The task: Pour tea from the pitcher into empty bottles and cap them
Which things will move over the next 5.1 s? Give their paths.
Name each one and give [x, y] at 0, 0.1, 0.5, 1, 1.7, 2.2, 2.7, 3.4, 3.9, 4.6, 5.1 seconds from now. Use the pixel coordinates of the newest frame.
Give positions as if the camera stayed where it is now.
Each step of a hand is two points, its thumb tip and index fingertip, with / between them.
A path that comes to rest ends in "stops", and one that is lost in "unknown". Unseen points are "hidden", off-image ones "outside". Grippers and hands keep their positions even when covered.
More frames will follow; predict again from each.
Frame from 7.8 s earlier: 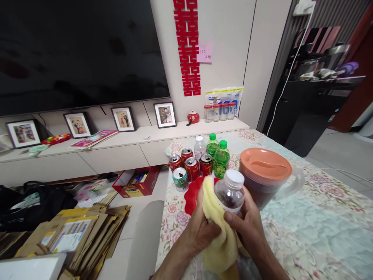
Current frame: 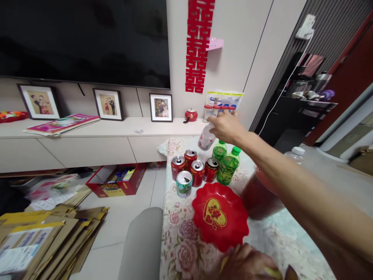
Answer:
clear plastic bottle with pinkish label: [207, 137] [211, 134] [239, 200] [229, 201] [229, 203] [226, 201] [226, 201] [222, 200] [223, 199] stops
white bottle cap: hidden hidden hidden [236, 190] [246, 184] [278, 239] [257, 237] stops
yellow towel: hidden [268, 274] outside stops
clear pitcher with orange lid: [262, 194] [262, 194] [262, 194] [262, 194] [262, 194] [262, 194] [262, 194] [302, 199] [300, 200] hidden hidden
right hand: [212, 130]/[209, 124] [219, 127]/[215, 116] [253, 191]/[242, 180] [238, 197]/[231, 189] [248, 192]/[234, 176] [279, 241]/[275, 230] [265, 246]/[264, 239] [316, 196]/[305, 199] [318, 191]/[316, 207] [334, 190]/[340, 207] [322, 186]/[336, 204]

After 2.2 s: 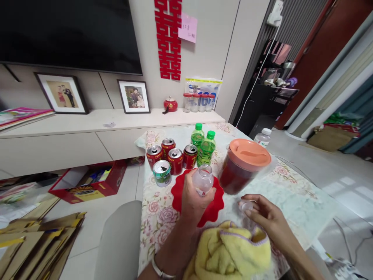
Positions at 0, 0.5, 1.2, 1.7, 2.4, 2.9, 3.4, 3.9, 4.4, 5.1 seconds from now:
white bottle cap: [247, 207] [231, 209] stops
clear pitcher with orange lid: [242, 167] [242, 167] [242, 167] [243, 168] [248, 175] [242, 176] [240, 178] [240, 176] stops
left hand: [211, 187]/[197, 171] [211, 188]/[197, 170] [207, 187]/[191, 170] [202, 186]/[191, 168] [205, 186]/[192, 171] stops
right hand: [245, 207]/[244, 200] [236, 214]/[236, 209] [274, 166]/[268, 171] [275, 161]/[275, 175] [284, 157]/[289, 171] [275, 155]/[286, 169] [272, 152]/[282, 169] [271, 150]/[281, 162] [270, 148]/[278, 158] [271, 145]/[279, 155]

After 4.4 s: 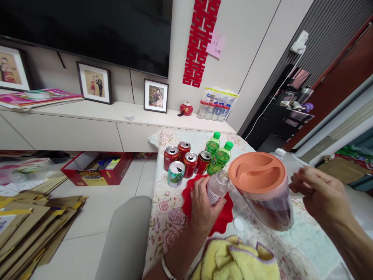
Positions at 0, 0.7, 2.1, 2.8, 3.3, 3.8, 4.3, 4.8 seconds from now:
right hand: [296, 170]/[300, 181] [298, 167]/[301, 178] [297, 166]/[300, 178] [296, 166]/[299, 177] [298, 166]/[299, 175] stops

